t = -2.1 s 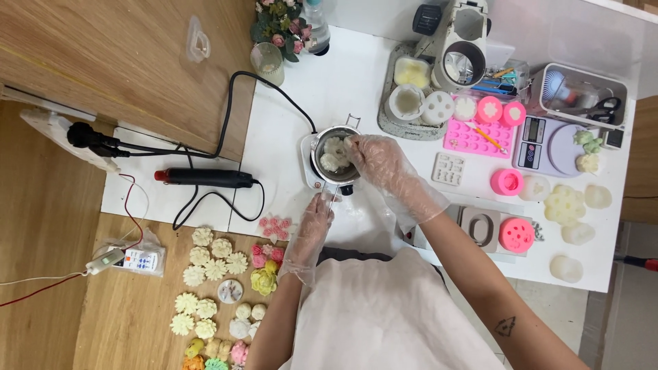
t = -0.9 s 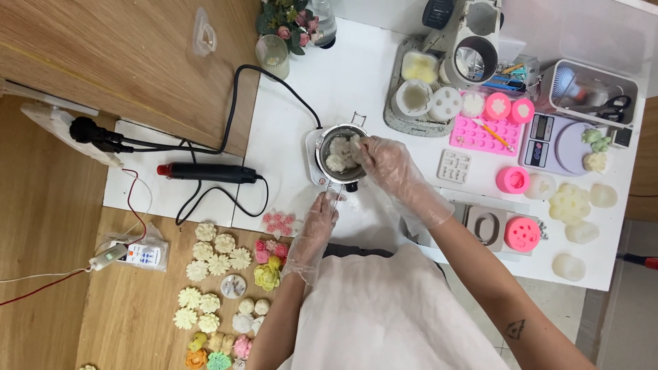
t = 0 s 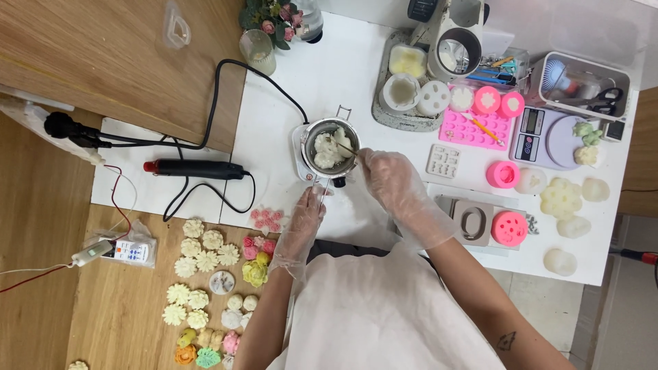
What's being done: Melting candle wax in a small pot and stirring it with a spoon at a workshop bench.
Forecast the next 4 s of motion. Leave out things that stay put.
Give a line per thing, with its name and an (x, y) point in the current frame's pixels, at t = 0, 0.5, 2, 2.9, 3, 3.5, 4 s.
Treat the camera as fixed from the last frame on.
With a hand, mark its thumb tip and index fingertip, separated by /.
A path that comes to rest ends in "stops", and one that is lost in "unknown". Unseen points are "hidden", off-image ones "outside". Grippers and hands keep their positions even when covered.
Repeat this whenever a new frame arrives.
gold metal spoon: (349, 149) (357, 156) (348, 165) stops
black corded heat gun with red nozzle: (194, 169) (194, 169) (194, 169) (200, 153) (204, 144) (209, 163) (167, 202)
left hand: (317, 205)/(323, 184) (314, 210)/(320, 197) (327, 195)/(334, 193) (209, 269)/(229, 253) (208, 281)/(224, 263) (227, 224)/(234, 211) (191, 178)/(169, 164)
right hand: (363, 158)/(367, 160) (370, 165)/(371, 154) (377, 162)/(387, 142) (234, 170)/(231, 134) (239, 153)/(230, 131) (251, 159)/(228, 142) (246, 163)/(227, 142)

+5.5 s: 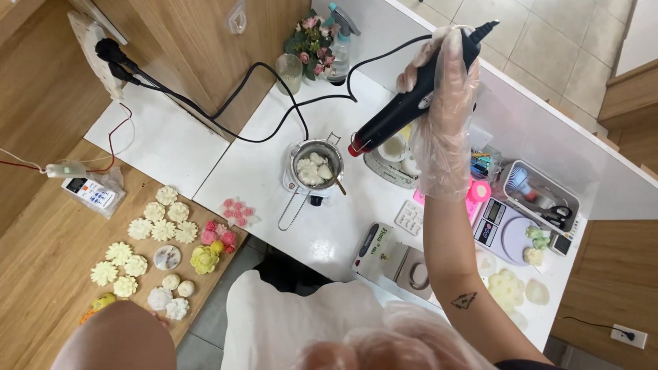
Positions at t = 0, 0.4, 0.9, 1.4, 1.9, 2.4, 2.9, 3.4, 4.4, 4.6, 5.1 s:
black corded heat gun with red nozzle: (413, 98) (408, 108) (380, 109) (392, 114) (361, 113) (352, 123) (363, 140) (369, 149) stops
left hand: outside/(367, 318) (389, 202)/(348, 142) (393, 145)/(375, 68) (342, 160)/(337, 117) (278, 106)/(210, 88) (238, 126)/(197, 99) (250, 125)/(232, 95) (274, 129)/(262, 98) stops
right hand: (457, 38)/(439, 47) (495, 51)/(428, 58) (403, 80)/(375, 81) (410, 87)/(396, 85) (360, 97)/(369, 84) (345, 125)/(357, 105) (367, 144)/(383, 128) (380, 152)/(395, 143) stops

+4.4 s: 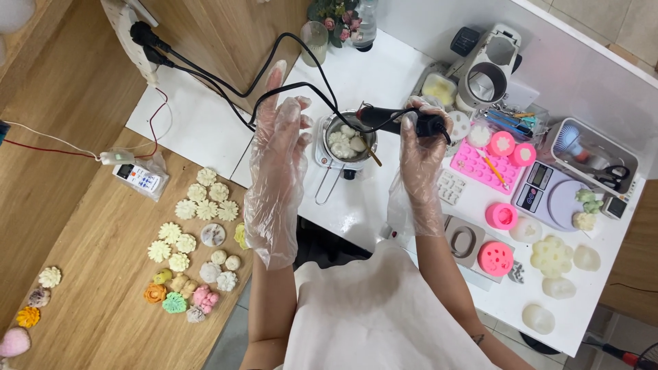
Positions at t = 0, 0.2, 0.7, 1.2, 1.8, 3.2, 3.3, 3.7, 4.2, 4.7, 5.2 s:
left hand: (296, 108)/(279, 72) (296, 108)/(279, 71) (295, 110)/(279, 74) (291, 105)/(279, 72) (291, 106)/(278, 72) (287, 102)/(273, 74) (287, 103)/(273, 74) (284, 104)/(271, 76) (285, 101)/(270, 70) (286, 92)/(271, 64) (284, 83)/(268, 53)

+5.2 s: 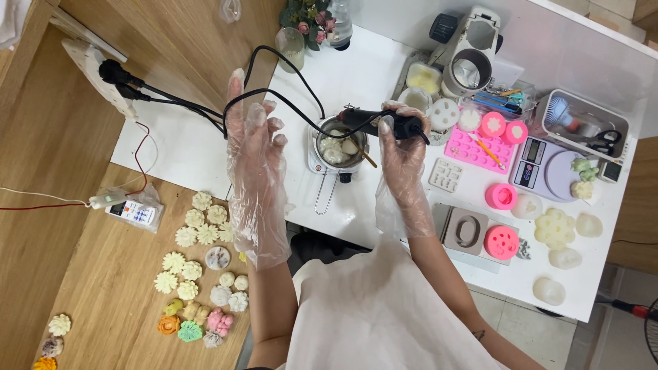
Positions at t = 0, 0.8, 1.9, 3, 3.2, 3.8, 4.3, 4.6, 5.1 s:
black corded heat gun with red nozzle: (377, 123) (367, 120) (382, 134) (371, 127) (369, 134) (368, 130) (370, 133) (370, 134) (375, 137)
left hand: (258, 106)/(237, 74) (242, 92)/(230, 61) (291, 143)/(249, 85) (309, 134)/(267, 121) (302, 124)/(260, 112) (306, 146)/(293, 136) (336, 190)/(318, 209) (332, 187)/(316, 217) (309, 105)/(302, 127)
right hand: (381, 125)/(400, 111) (378, 124)/(397, 112) (396, 135)/(416, 127) (376, 137)/(394, 122) (372, 142)/(390, 123) (373, 135)/(390, 118) (373, 135)/(391, 120) (375, 137)/(393, 120) (380, 143)/(401, 127)

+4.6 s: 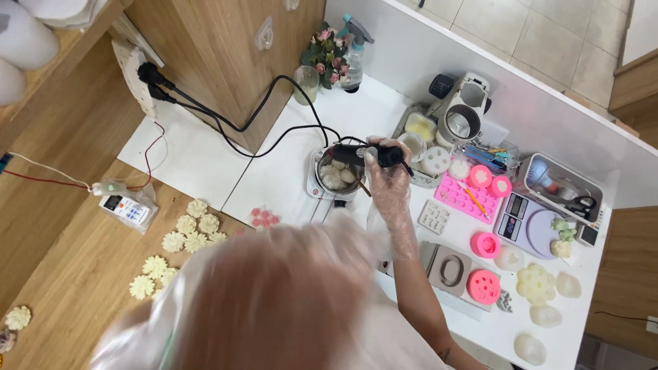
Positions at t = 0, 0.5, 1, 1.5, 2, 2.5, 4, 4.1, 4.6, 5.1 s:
left hand: (323, 186)/(303, 215) (313, 126)/(304, 147) (258, 91)/(266, 78) (264, 117)/(252, 91) stops
right hand: (368, 157)/(385, 144) (372, 162)/(391, 149) (365, 161)/(383, 148) (379, 151)/(394, 141) (381, 151)/(396, 141) (381, 148)/(397, 140) (378, 153)/(394, 144) stops

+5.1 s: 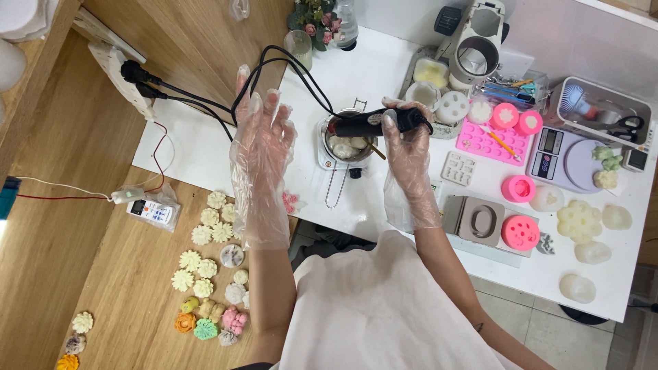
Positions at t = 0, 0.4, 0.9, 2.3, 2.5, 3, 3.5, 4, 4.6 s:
black corded heat gun with red nozzle: (373, 122) (374, 123) (374, 123) (373, 126) (372, 128) (373, 125) (377, 125) (380, 131) (384, 136)
left hand: (254, 102)/(242, 76) (256, 101)/(241, 76) (256, 100)/(241, 77) (255, 103)/(242, 81) (256, 109)/(243, 86) (258, 113)/(262, 102) (261, 104)/(254, 89) (263, 104)/(258, 92) (264, 110)/(264, 100)
right hand: (387, 120)/(402, 105) (386, 120)/(401, 106) (386, 121)/(401, 107) (387, 122)/(400, 110) (387, 124)/(400, 111) (388, 122)/(402, 111) (390, 122)/(404, 113) (394, 127)/(406, 117) (398, 131)/(409, 122)

